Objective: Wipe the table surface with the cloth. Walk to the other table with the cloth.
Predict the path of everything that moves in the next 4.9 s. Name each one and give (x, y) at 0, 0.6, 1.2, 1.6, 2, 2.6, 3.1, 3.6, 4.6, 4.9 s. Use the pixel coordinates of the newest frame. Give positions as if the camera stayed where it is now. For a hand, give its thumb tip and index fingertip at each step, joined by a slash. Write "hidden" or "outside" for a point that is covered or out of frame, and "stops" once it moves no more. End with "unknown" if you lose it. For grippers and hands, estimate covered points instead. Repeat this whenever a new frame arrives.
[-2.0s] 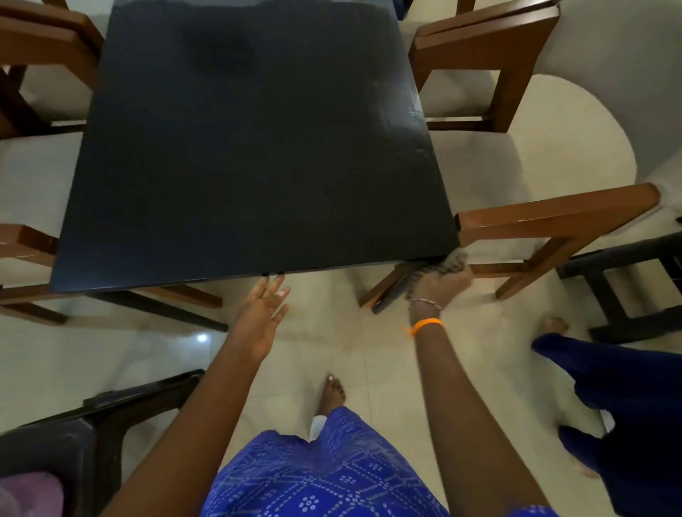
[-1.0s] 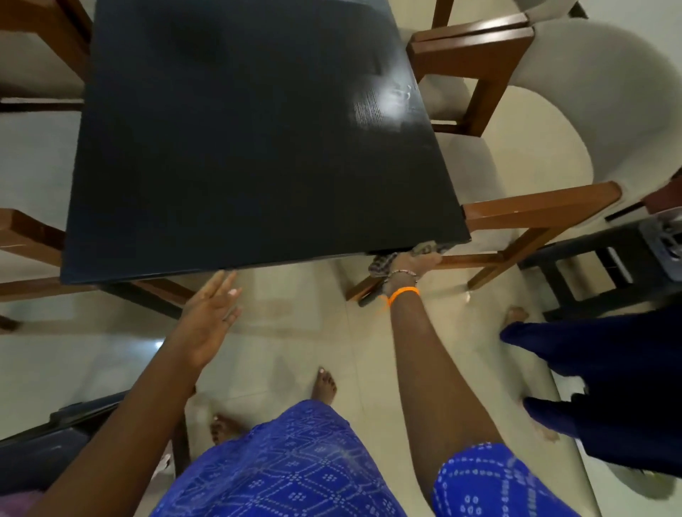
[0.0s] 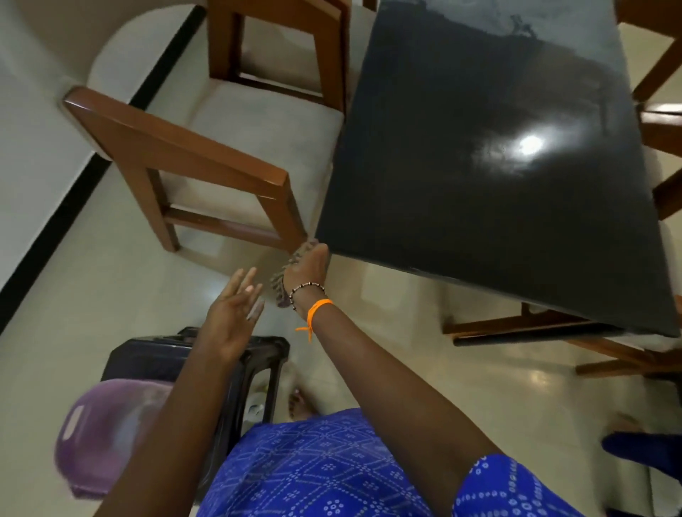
brown checkered cloth: (290, 271) (242, 304) (261, 205) (249, 163) (165, 146) outside outside outside outside outside
left hand: (251, 291)/(246, 269) (235, 287)/(259, 281) (256, 194)/(262, 194) (242, 155)/(247, 156) (143, 127)/(143, 128) outside outside outside outside outside
right hand: (300, 264)/(309, 247) (256, 294)/(245, 263) (270, 178)/(258, 185) (251, 158)/(254, 145) (170, 146)/(177, 114) outside outside outside outside outside

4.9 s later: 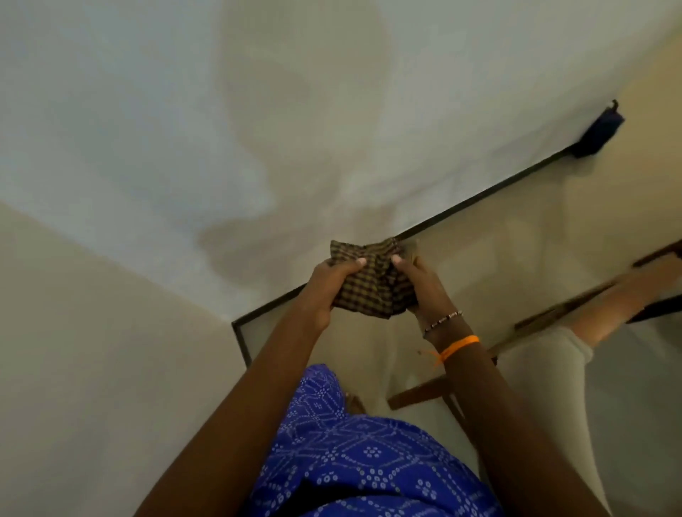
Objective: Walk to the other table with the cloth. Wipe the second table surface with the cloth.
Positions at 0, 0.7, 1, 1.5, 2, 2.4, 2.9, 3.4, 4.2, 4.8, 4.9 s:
brown checkered cloth: (372, 278) (541, 124) (641, 110) outside outside outside outside outside outside outside outside
left hand: (367, 260)/(363, 261) (562, 110)/(566, 106) (667, 96)/(666, 102) outside outside outside outside outside outside outside outside
right hand: (389, 257)/(382, 251) (549, 137)/(560, 127) (658, 127)/(663, 124) outside outside outside outside outside outside outside outside

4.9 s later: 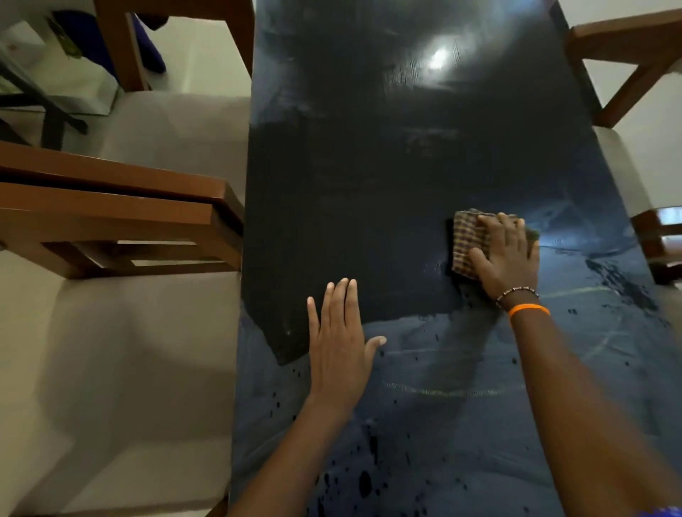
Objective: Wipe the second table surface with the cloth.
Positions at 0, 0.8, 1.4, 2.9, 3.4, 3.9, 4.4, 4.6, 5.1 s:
brown checkered cloth: (490, 244) (473, 206) (419, 154) (515, 229) (621, 244) (506, 276) (640, 296) (611, 297) (390, 290)
left hand: (385, 334)/(349, 279) (442, 315)/(404, 251) (461, 300)/(413, 235) (524, 317)/(489, 256) (527, 343)/(491, 276) (512, 357)/(474, 293) (522, 370)/(489, 307) (505, 374)/(474, 313) (380, 397)/(321, 351)
right hand: (470, 250)/(483, 220) (446, 215)/(452, 178) (384, 162)/(399, 130) (489, 255)/(490, 215) (592, 241)/(617, 213) (480, 305)/(482, 261) (607, 295)/(636, 265) (569, 297)/(596, 264) (354, 313)/(367, 265)

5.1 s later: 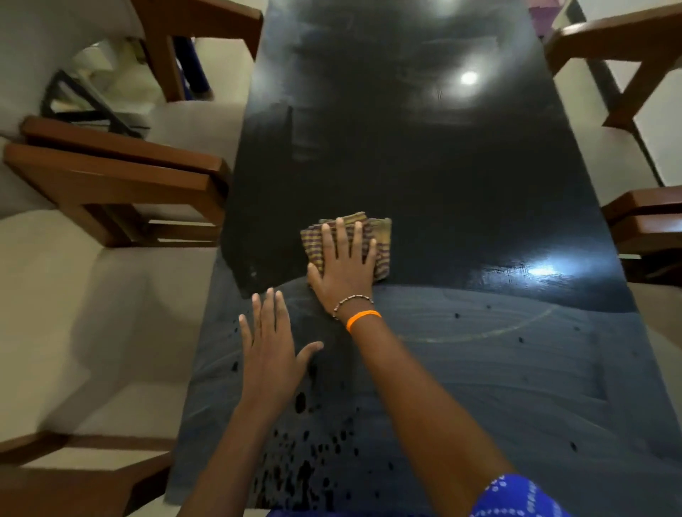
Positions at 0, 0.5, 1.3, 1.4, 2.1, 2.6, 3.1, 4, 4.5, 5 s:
brown checkered cloth: (346, 248) (351, 261) (242, 248) (245, 221) (215, 317) (381, 308) (208, 341) (388, 339) (392, 351) (524, 364)
left hand: (322, 332)/(271, 286) (272, 342)/(217, 301) (203, 331)/(209, 299) (203, 333)/(211, 302) (200, 372)/(205, 357) (197, 380)/(200, 353) (193, 396)/(187, 376) (240, 416)/(183, 359) (332, 425)/(296, 352) (385, 420)/(347, 345)
right hand: (312, 266)/(326, 225) (319, 282)/(333, 239) (220, 270)/(211, 231) (221, 240)/(218, 204) (189, 350)/(181, 308) (350, 316)/(361, 275) (175, 373)/(169, 333) (350, 335)/(369, 298) (362, 370)/(362, 327) (479, 345)/(508, 315)

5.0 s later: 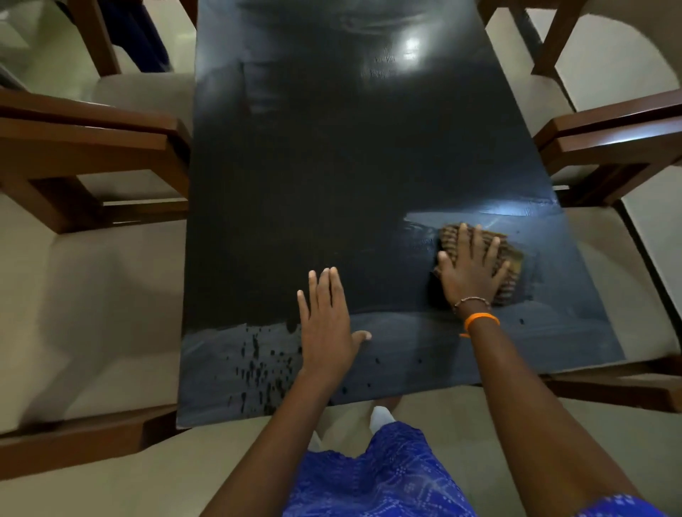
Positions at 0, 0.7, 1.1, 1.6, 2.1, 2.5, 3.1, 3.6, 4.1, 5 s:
brown checkered cloth: (480, 264) (457, 215) (543, 212) (444, 232) (569, 258) (476, 263) (223, 275) (202, 283) (286, 327) (215, 386)
left hand: (370, 326)/(328, 264) (431, 316)/(385, 258) (458, 311)/(419, 250) (459, 310)/(410, 261) (464, 310)/(430, 253) (405, 333)/(357, 275) (235, 377)/(162, 344) (224, 424)/(157, 381) (219, 413)/(172, 376) (169, 439)/(193, 425)
right hand: (442, 257)/(463, 227) (433, 225)/(432, 192) (519, 208)/(531, 179) (426, 255)/(415, 223) (542, 260)/(555, 229) (442, 270)/(453, 235) (195, 305)/(187, 265) (182, 319)/(167, 283) (266, 354)/(257, 311) (196, 437)/(174, 391)

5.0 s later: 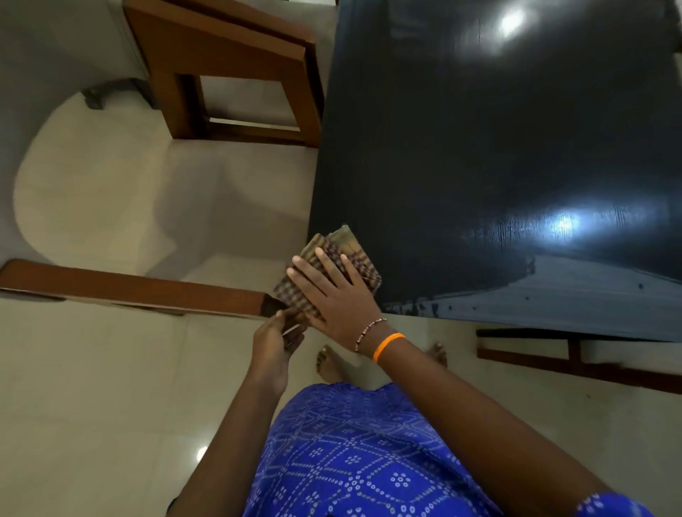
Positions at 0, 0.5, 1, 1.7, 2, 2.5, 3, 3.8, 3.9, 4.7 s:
brown checkered cloth: (328, 276) (418, 282) (386, 279) outside (527, 279) (547, 255) outside (471, 180) (519, 180) (677, 137)
left hand: (281, 312)/(301, 307) (294, 303)/(312, 301) (349, 314)/(360, 306) (468, 317)/(488, 335) (468, 316)/(482, 334) (497, 328)/(500, 322) (493, 310)/(484, 292) (427, 253)/(427, 231) (454, 250)/(455, 226) (611, 223)/(596, 199)
right hand: (307, 314)/(295, 271) (395, 312)/(384, 276) (369, 313)/(360, 277) (644, 317)/(658, 293) (486, 290)/(503, 249) (519, 275)/(518, 237) (646, 263)/(681, 244) (442, 199)/(442, 162) (489, 196)/(494, 157) (653, 139)/(670, 107)

